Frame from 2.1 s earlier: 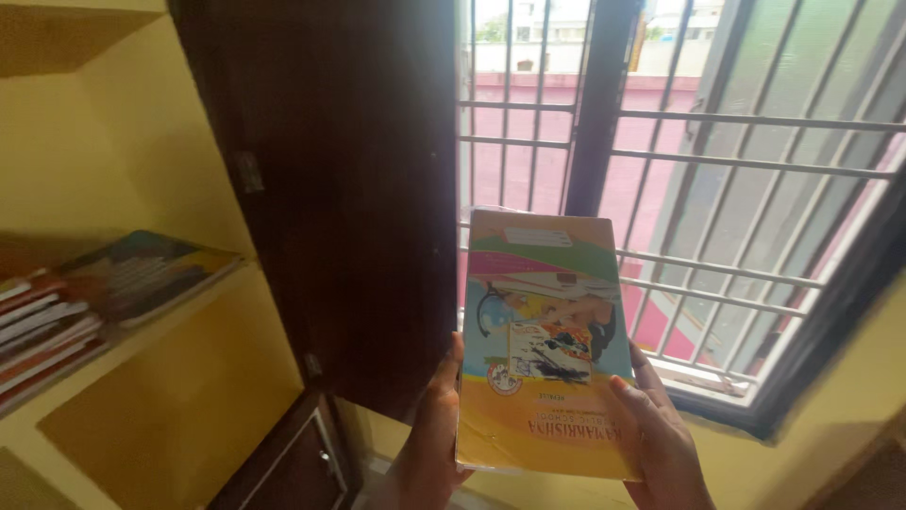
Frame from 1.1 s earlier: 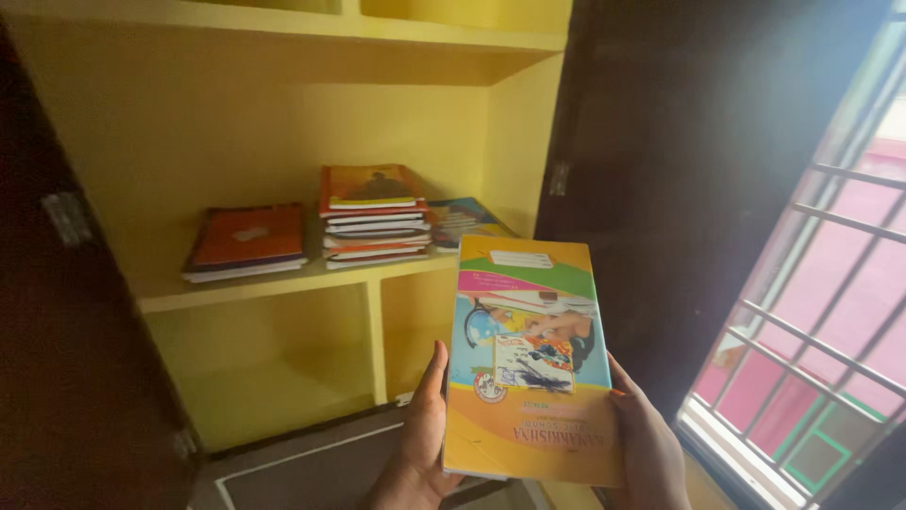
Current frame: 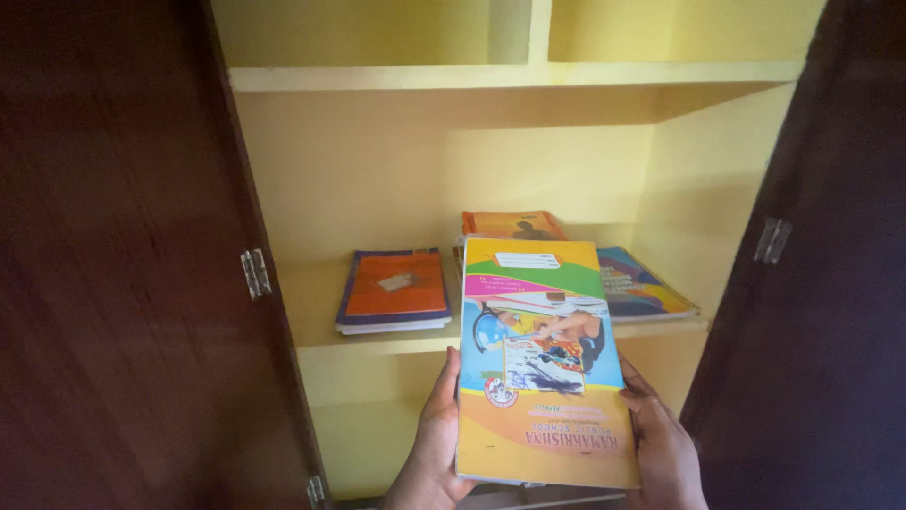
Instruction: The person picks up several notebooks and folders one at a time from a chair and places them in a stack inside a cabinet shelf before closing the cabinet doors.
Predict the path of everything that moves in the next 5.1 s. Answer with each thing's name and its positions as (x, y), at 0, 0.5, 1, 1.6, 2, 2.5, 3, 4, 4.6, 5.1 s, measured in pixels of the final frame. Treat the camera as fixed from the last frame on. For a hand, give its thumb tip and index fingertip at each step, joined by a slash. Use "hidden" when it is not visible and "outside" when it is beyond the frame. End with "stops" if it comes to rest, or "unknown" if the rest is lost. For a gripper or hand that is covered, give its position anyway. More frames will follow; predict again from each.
yellow illustrated school notebook: (539, 350) (564, 286) (544, 246) (519, 210) (511, 230) (515, 226) (527, 239) stops
left hand: (452, 352)/(516, 348) (499, 290)/(544, 283) (512, 262)/(513, 249) (491, 214)/(490, 208) (481, 230)/(467, 211) (504, 206)/(490, 194) (537, 263)/(523, 231) (582, 331)/(577, 305) (716, 412)/(717, 381) outside
right hand: (631, 399)/(605, 359) (651, 313)/(622, 280) (608, 279)/(598, 252) (551, 229)/(557, 203) (546, 240)/(551, 221) (563, 242)/(560, 226) (621, 272)/(613, 248) (745, 370)/(741, 339) outside outside

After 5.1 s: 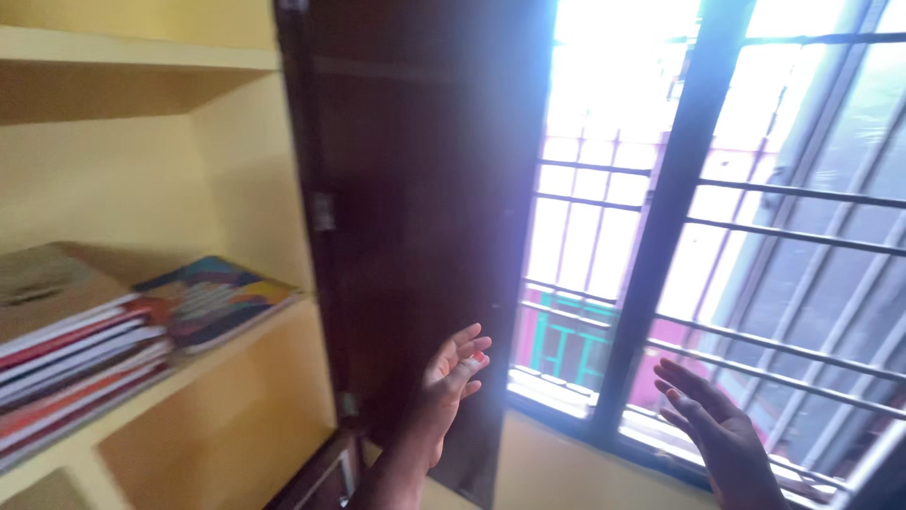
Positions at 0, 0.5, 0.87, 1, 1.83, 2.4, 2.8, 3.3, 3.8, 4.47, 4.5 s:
left hand: (479, 355)/(478, 328) (695, 373)/(689, 349) (829, 400)/(827, 374) (859, 406)/(866, 381) outside outside outside outside outside outside outside
right hand: (678, 396)/(667, 365) outside outside outside outside unknown

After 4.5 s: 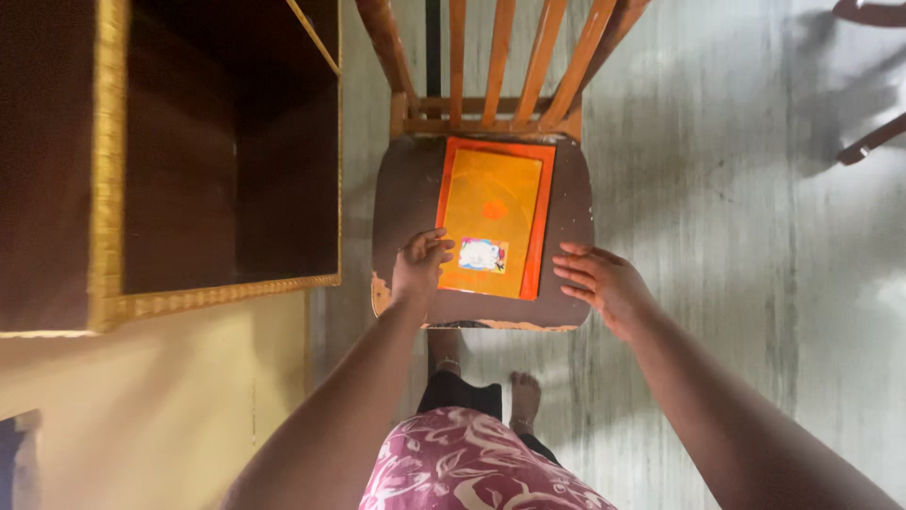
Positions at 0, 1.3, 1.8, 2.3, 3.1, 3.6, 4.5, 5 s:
amber notebook with name sticker: (490, 224) (532, 213) (545, 218) (535, 255) (528, 254) (490, 201) outside outside
left hand: (440, 246)/(443, 233) (477, 259)/(463, 232) (490, 255)/(476, 230) (475, 286)/(477, 282) (468, 298)/(472, 256) (404, 258)/(415, 206) outside outside
right hand: (579, 255)/(566, 247) (568, 276)/(576, 257) (590, 268)/(602, 257) (556, 294)/(573, 254) (589, 297)/(578, 255) (576, 245)/(556, 204) (90, 124)/(111, 82) outside

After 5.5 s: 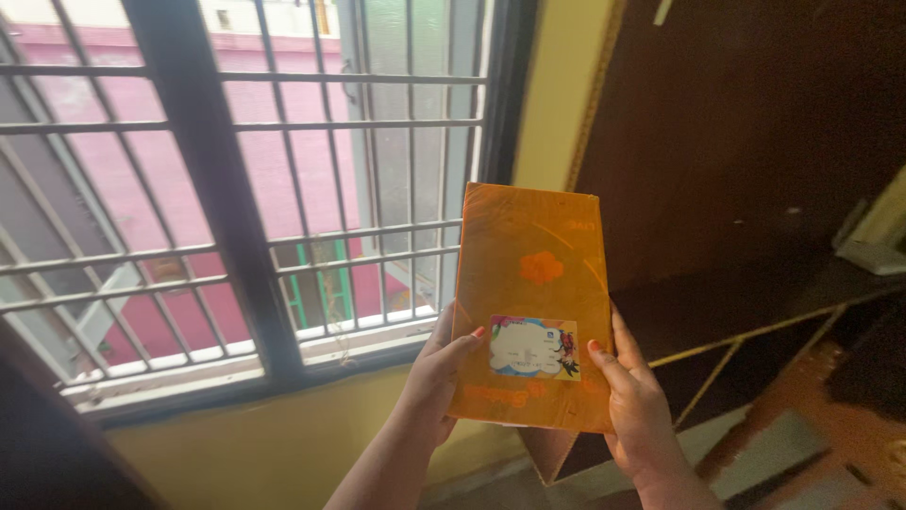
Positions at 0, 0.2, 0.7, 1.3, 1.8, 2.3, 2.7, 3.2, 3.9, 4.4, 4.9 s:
amber notebook with name sticker: (535, 303) (485, 307) (322, 315) outside outside outside hidden hidden hidden hidden hidden
left hand: (478, 338)/(471, 294) (437, 340)/(429, 297) (271, 357)/(273, 308) outside outside outside unknown
right hand: (600, 340)/(601, 311) (550, 341)/(545, 301) (409, 343)/(411, 299) (133, 426)/(159, 348) (52, 425)/(52, 346) outside outside unknown

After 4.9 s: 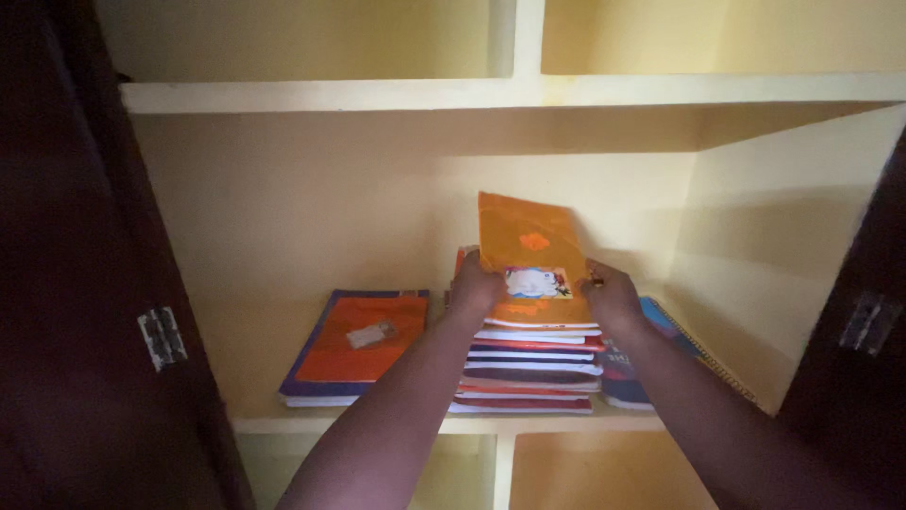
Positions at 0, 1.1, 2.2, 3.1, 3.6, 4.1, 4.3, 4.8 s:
amber notebook with name sticker: (535, 264) (542, 303) (542, 303) (542, 303) hidden hidden hidden hidden
left hand: (505, 268)/(494, 258) (536, 330)/(531, 302) (643, 456)/(630, 407) outside unknown
right hand: (581, 282)/(590, 263) (647, 335)/(645, 323) outside/(901, 503) unknown

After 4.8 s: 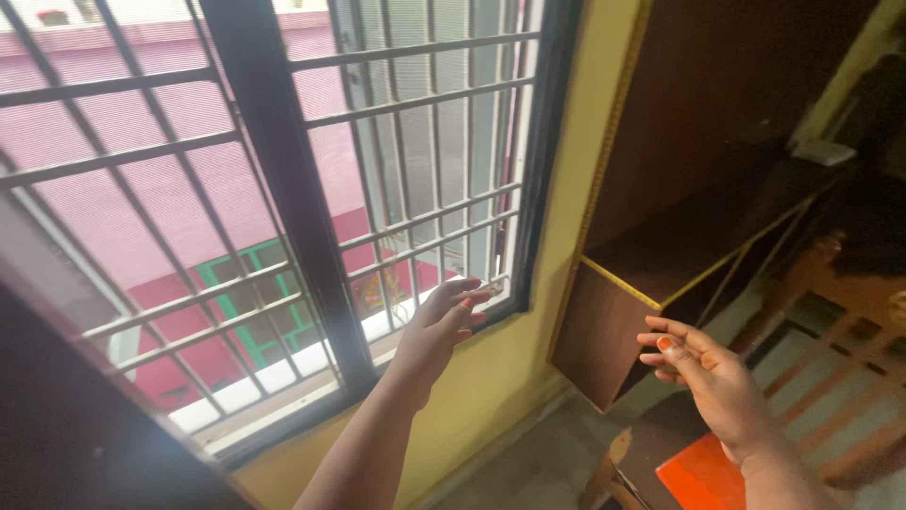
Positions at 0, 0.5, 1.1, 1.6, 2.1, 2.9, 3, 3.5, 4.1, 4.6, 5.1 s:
bright orange plain notebook: (708, 479) (708, 479) (708, 479) (708, 479) (708, 479) (708, 479) (708, 479) outside outside outside (891, 508)
left hand: (466, 303)/(476, 286) (533, 346)/(552, 328) (726, 394)/(746, 384) (803, 336)/(819, 333) (828, 351)/(837, 350) (782, 429)/(779, 427) (771, 430)/(765, 428) (781, 459)/(759, 433) (778, 472)/(761, 451) outside/(695, 503) (763, 490)/(749, 496)
right hand: (669, 337)/(649, 322) (757, 454)/(737, 428) outside outside outside outside outside outside outside outside outside

